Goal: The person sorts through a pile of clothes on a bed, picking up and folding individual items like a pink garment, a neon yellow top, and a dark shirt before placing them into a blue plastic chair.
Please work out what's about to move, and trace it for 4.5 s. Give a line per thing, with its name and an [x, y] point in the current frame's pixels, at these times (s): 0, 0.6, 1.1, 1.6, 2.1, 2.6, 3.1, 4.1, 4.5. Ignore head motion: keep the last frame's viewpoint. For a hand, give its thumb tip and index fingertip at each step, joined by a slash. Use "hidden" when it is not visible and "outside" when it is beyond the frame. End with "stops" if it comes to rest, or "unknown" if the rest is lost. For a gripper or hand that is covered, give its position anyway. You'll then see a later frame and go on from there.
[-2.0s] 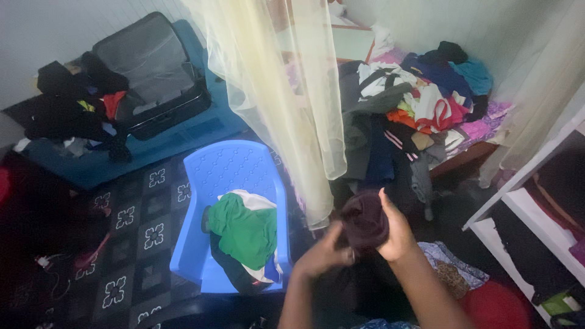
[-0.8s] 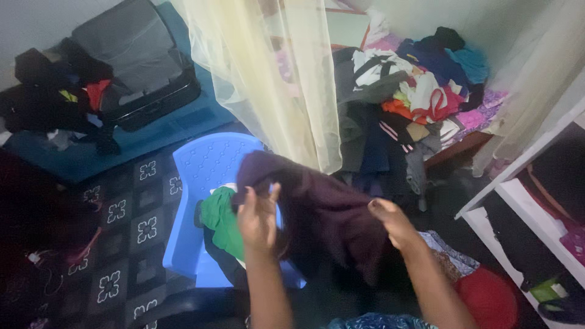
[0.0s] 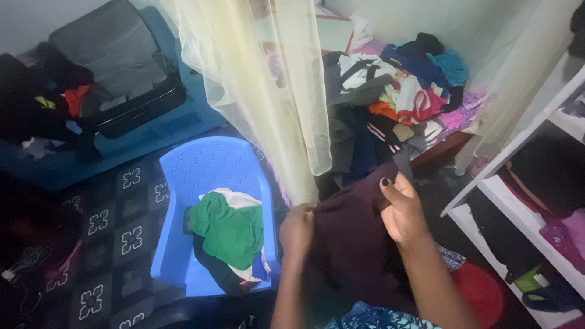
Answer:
dark maroon shirt: [352, 233] [363, 193] [333, 208] [329, 206] [323, 216] [316, 220] [344, 219] [349, 224] [348, 227]
left hand: [315, 215]/[315, 207] [317, 207]/[316, 201] [297, 170]/[302, 160] [283, 188]/[285, 169] [274, 189]/[277, 174] [239, 200]/[247, 194] [273, 205]/[273, 205] [316, 183]/[322, 184] [340, 215]/[344, 215]
right hand: [386, 181]/[376, 169] [399, 180]/[403, 162] [349, 217]/[349, 197] [343, 218]/[334, 202] [340, 213]/[332, 205] [368, 194]/[365, 184] [408, 183]/[406, 166] [359, 204]/[359, 192] [352, 201]/[352, 196]

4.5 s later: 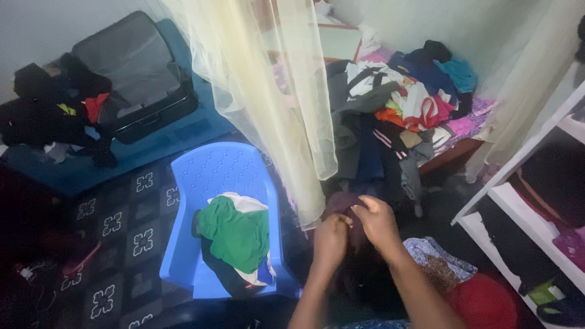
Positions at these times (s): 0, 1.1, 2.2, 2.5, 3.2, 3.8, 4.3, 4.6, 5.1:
dark maroon shirt: [352, 233] [352, 238] [370, 228] [354, 233] [343, 233] [369, 225] [367, 246] [365, 236] [344, 243]
left hand: [344, 220]/[348, 220] [349, 203]/[344, 210] [347, 214]/[345, 209] [335, 201]/[343, 205] [316, 208]/[323, 212] [336, 218]/[339, 219] [345, 213]/[344, 212] [346, 211]/[342, 207] [327, 203]/[332, 209]
right hand: [356, 207]/[356, 202] [349, 225]/[353, 216] [396, 197]/[388, 190] [368, 210]/[369, 203] [358, 213]/[360, 206] [404, 196]/[402, 191] [398, 192]/[391, 193] [385, 196]/[378, 197] [354, 215]/[351, 209]

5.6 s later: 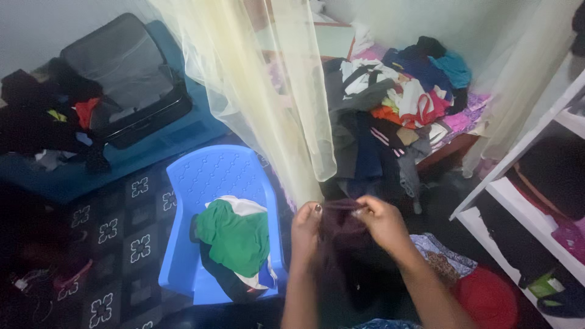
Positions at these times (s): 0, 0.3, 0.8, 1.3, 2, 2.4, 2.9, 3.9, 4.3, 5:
dark maroon shirt: [342, 239] [346, 245] [354, 243] [340, 233] [338, 255] [341, 235] [340, 233] [343, 242] [335, 238] [339, 235]
left hand: [320, 208]/[324, 211] [330, 214]/[336, 208] [342, 231]/[339, 229] [323, 206]/[327, 201] [322, 230]/[315, 210] [321, 214]/[329, 197] [288, 204]/[277, 192] [329, 211]/[336, 209] [310, 211]/[323, 198] [334, 246]/[303, 200]
right hand: [355, 214]/[353, 209] [354, 206]/[346, 207] [357, 201]/[352, 203] [343, 218]/[342, 206] [341, 225]/[338, 219] [352, 231]/[355, 203] [375, 207]/[364, 204] [353, 236]/[354, 217] [343, 235]/[347, 202] [356, 202]/[349, 203]

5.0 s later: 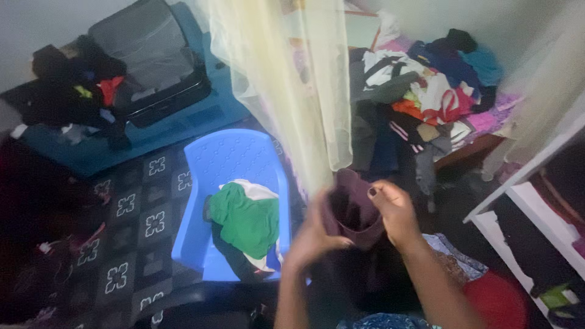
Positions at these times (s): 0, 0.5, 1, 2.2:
dark maroon shirt: [353, 224] [331, 200] [312, 242] [266, 198]
left hand: [347, 235]/[319, 187] [328, 230]/[306, 194] [295, 250]/[286, 225] [427, 217]/[422, 212]
right hand: [372, 193]/[365, 194] [333, 232]/[331, 209] [342, 198]/[333, 201] [475, 177]/[467, 175]

